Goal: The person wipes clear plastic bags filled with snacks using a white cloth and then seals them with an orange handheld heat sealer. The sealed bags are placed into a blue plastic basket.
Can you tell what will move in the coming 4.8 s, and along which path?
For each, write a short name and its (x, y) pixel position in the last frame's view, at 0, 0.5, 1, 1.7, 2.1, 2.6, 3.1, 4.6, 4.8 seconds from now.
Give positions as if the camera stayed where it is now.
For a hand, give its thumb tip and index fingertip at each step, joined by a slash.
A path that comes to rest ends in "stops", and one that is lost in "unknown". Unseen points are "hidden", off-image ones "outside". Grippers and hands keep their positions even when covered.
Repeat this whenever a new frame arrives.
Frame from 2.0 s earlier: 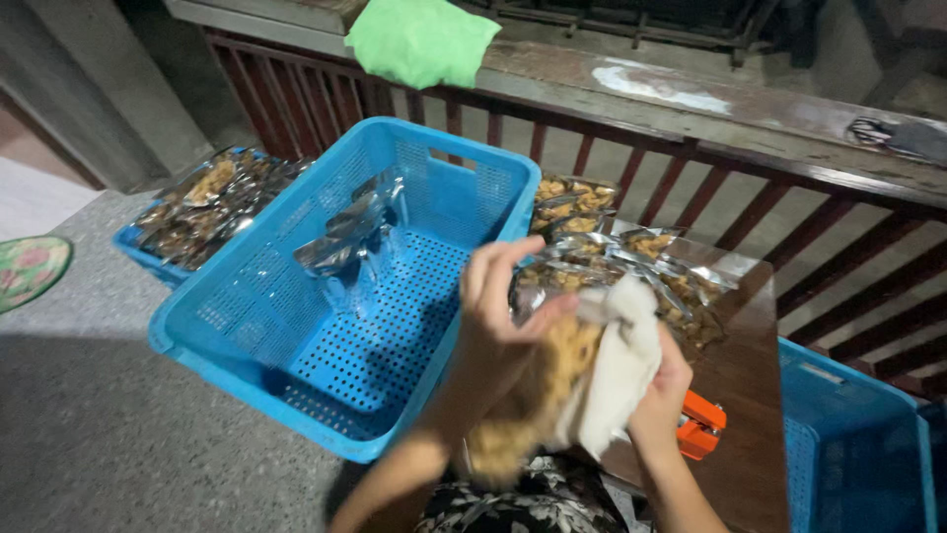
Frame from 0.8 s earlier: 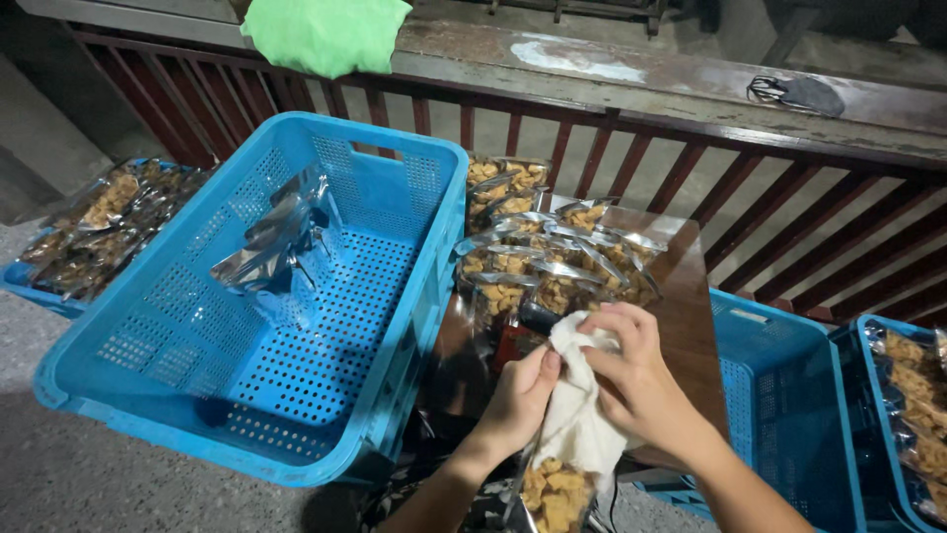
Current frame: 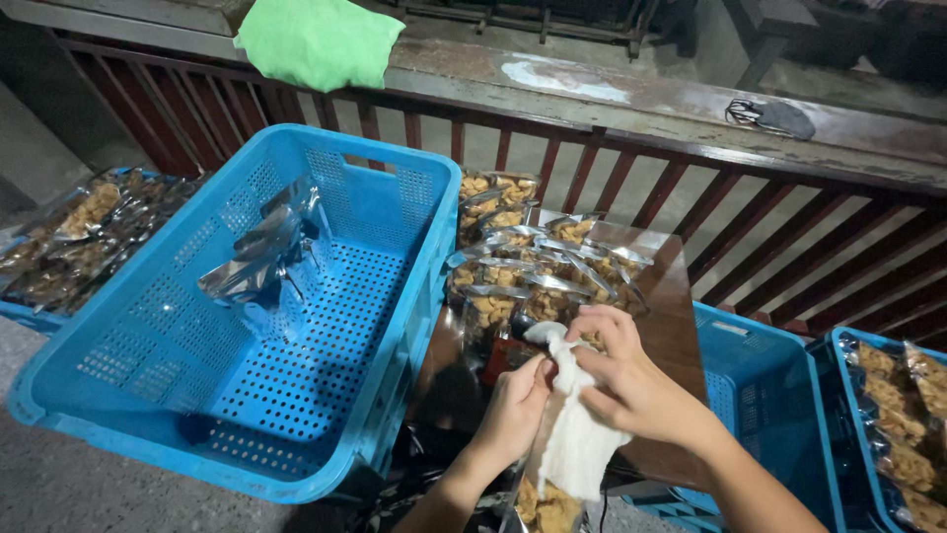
white cloth: (577, 422) (578, 424) (562, 413) (564, 423) (605, 399) (583, 435) (588, 438) (539, 402) (558, 387)
clear and silver snack bag: (547, 481) (542, 480) (538, 480) (536, 438) (555, 451) (561, 480) (561, 482) (524, 349) (531, 350)
left hand: (550, 364)/(561, 371) (561, 365)/(565, 375) (550, 358)/(559, 347) (525, 347)/(548, 347) (538, 359)/(538, 360) (551, 377)/(561, 362) (555, 369)/(564, 366) (524, 363)/(537, 320) (554, 376)/(534, 325)
right hand: (585, 396)/(570, 366) (597, 390)/(578, 367) (572, 398)/(564, 363) (580, 382)/(589, 351) (637, 358)/(621, 345) (588, 392)/(578, 369) (579, 389)/(577, 363) (547, 376)/(563, 317) (571, 310)/(557, 278)

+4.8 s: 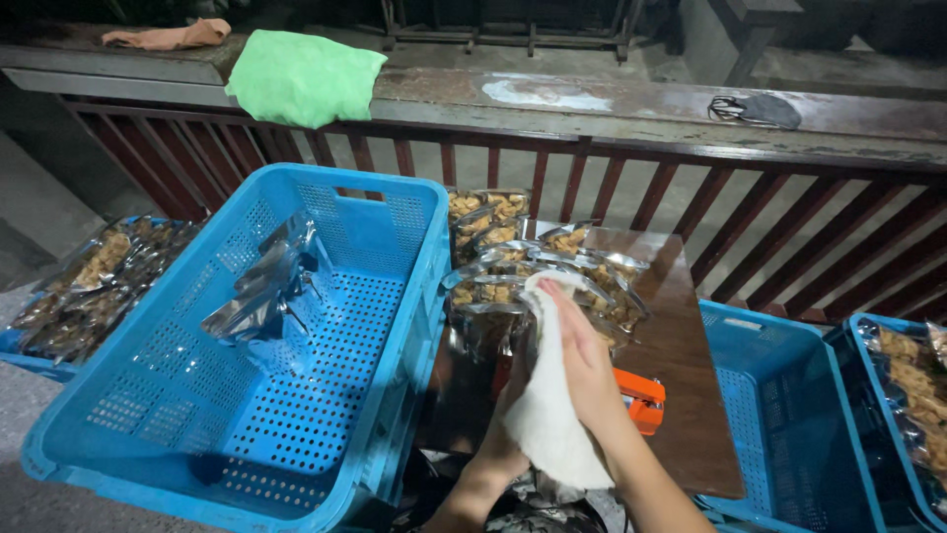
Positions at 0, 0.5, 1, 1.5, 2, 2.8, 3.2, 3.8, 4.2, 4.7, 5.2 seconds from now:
white cloth: (553, 397) (509, 445) (556, 442) (525, 405) (505, 437) (529, 369) (529, 369) (523, 362) (489, 385) (422, 354) (493, 329)
clear and silver snack bag: (524, 363) (488, 326) (523, 322) (500, 340) (477, 338) (465, 326) (455, 316) (438, 320) stops
left hand: (548, 387)/(527, 337) (470, 336)/(470, 313) (469, 316)/(488, 324) (498, 370)/(503, 317) (456, 357)/(458, 306) (469, 329)/(456, 309) (475, 321)/(445, 306) (500, 335)/(502, 328) (502, 333)/(496, 317) (399, 258)/(412, 215) (281, 249)/(264, 247)
right hand: (557, 320)/(541, 289) (514, 411)/(538, 360) (587, 403)/(586, 381) (522, 379)/(530, 329) (495, 419)/(518, 362) (509, 315)/(518, 303) (496, 318)/(502, 311) (512, 313)/(506, 298) (546, 327)/(511, 335) (493, 325)/(450, 327) (528, 312)/(498, 298)

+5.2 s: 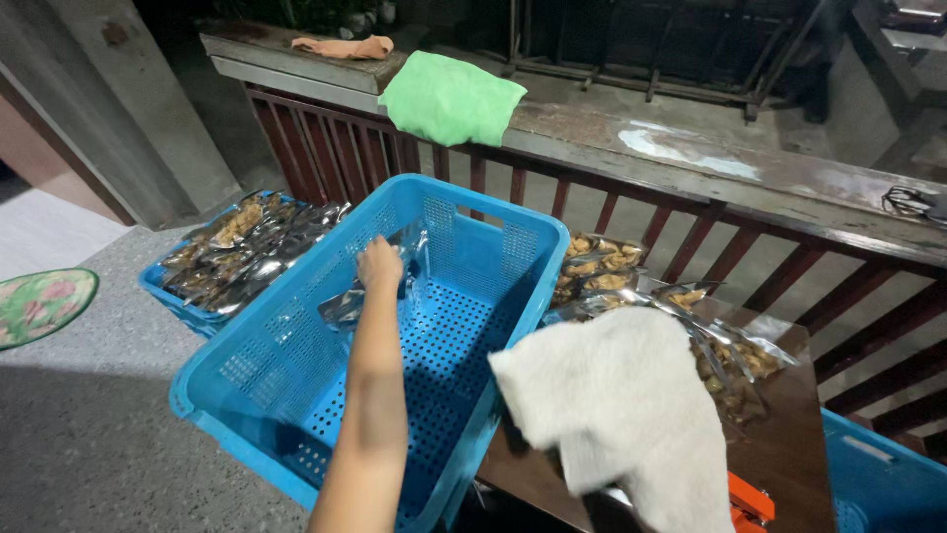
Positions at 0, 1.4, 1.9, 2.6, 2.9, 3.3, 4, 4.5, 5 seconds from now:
white cloth: (629, 407) outside outside (711, 512) outside outside outside outside outside
clear and silver snack bag: (410, 249) (589, 454) outside outside outside outside outside outside outside
left hand: (397, 246)/(382, 241) (704, 505)/(697, 481) (639, 440)/(629, 445) (647, 470)/(645, 466) (650, 474)/(653, 479) (638, 456)/(651, 455) (635, 452)/(638, 461) (621, 456)/(630, 454) (633, 441)/(643, 434)
right hand: (664, 396)/(625, 365) (654, 472)/(664, 429) (684, 494)/(689, 464) (670, 501)/(675, 452) (682, 522)/(663, 459) outside/(678, 468) (725, 523)/(720, 468) (662, 491)/(644, 441) (662, 489)/(658, 439)

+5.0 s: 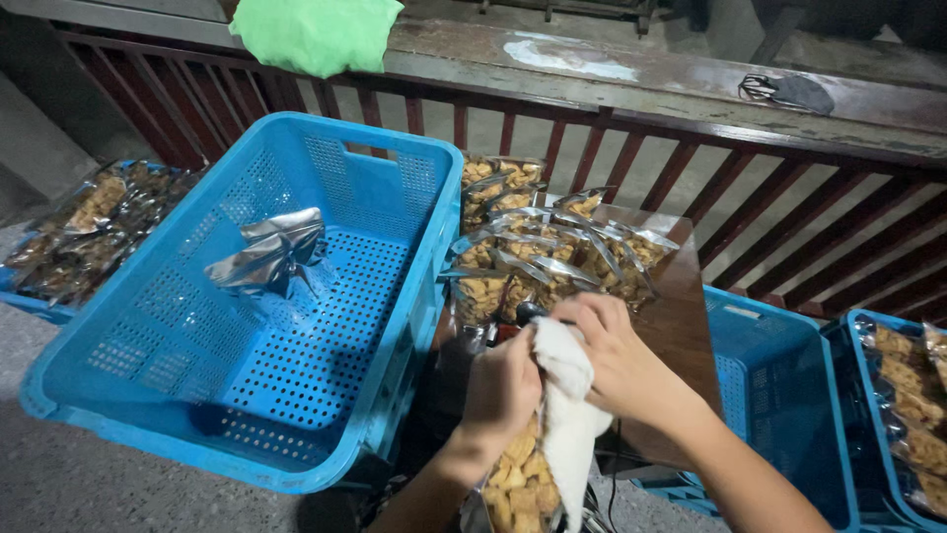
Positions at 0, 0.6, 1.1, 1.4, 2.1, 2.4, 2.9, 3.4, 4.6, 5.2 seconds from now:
white cloth: (567, 407) (591, 381) (534, 378) (545, 310) (533, 334) (532, 368) (563, 370) (526, 296) (689, 392) (663, 372)
clear and silver snack bag: (521, 466) (544, 367) (517, 308) (523, 338) (492, 292) (478, 278) (515, 297) (508, 328) (683, 329) hidden
left hand: (531, 342)/(540, 335) (488, 267)/(498, 271) (497, 295)/(527, 291) (509, 340)/(511, 309) (484, 327)/(520, 303) (427, 268)/(466, 269) (461, 265)/(488, 252) (505, 318)/(496, 293) (659, 330)/(666, 309) (645, 360)/(650, 317)
right hand: (561, 378)/(552, 335) (583, 386)/(571, 356) (528, 407)/(535, 349) (511, 312)/(522, 264) (491, 329)/(503, 302) (523, 371)/(556, 322) (530, 406)/(556, 377) (517, 323)/(548, 261) (726, 370)/(704, 324) (684, 370)/(680, 347)

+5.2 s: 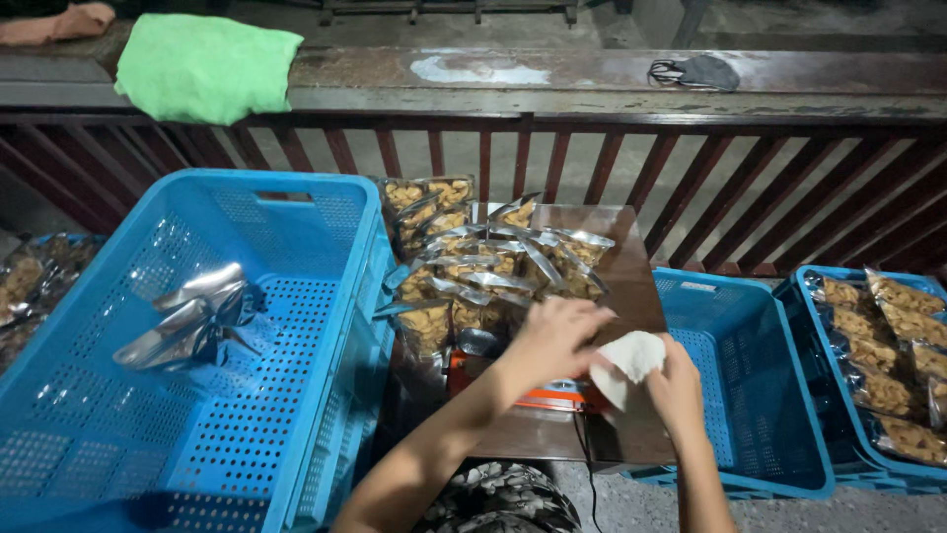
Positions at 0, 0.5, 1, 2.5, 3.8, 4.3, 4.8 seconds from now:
white cloth: (627, 367) (529, 356) (513, 346) (589, 397) (534, 397) (553, 375) (555, 429)
clear and silver snack bag: (204, 289) (204, 289) (194, 288) (473, 484) (469, 522) (466, 513) (473, 530)
left hand: (601, 363)/(602, 318) (510, 276)/(512, 273) (249, 256)/(236, 256) (472, 358)/(471, 371) (493, 374)/(508, 355) (494, 372)/(503, 361) (487, 383)/(497, 374)
right hand: (647, 362)/(640, 340) (559, 326)/(535, 315) (449, 293)/(430, 283) (589, 379)/(583, 353) (533, 402)/(523, 378) (565, 389)/(558, 369) (520, 394)/(507, 377)

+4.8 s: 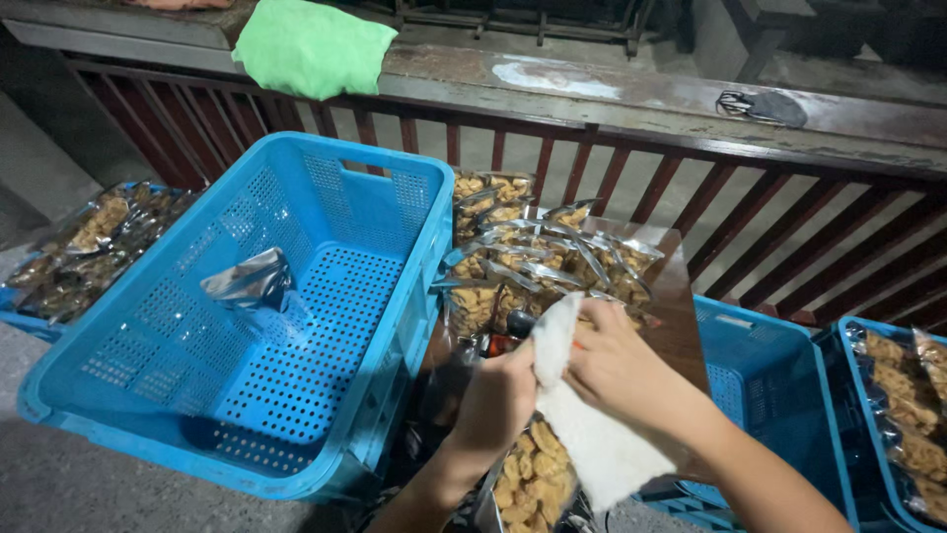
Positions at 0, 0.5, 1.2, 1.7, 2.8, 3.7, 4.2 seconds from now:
white cloth: (592, 415) (602, 360) (535, 355) (520, 387) (539, 373) (464, 426) (480, 424)
clear and silver snack bag: (533, 471) (524, 412) (509, 312) (469, 286) (506, 321) (448, 345) (463, 309)
left hand: (533, 360)/(543, 354) (495, 311)/(506, 315) (503, 338)/(525, 310) (454, 297)/(462, 277) (504, 338)/(491, 303) (460, 351)/(428, 326) (467, 299)/(436, 296)
right hand: (560, 378)/(550, 359) (596, 377)/(598, 342) (530, 350)/(536, 314) (496, 387)/(503, 363) (507, 330)/(516, 322) (454, 355)/(456, 345) (487, 403)/(496, 389)

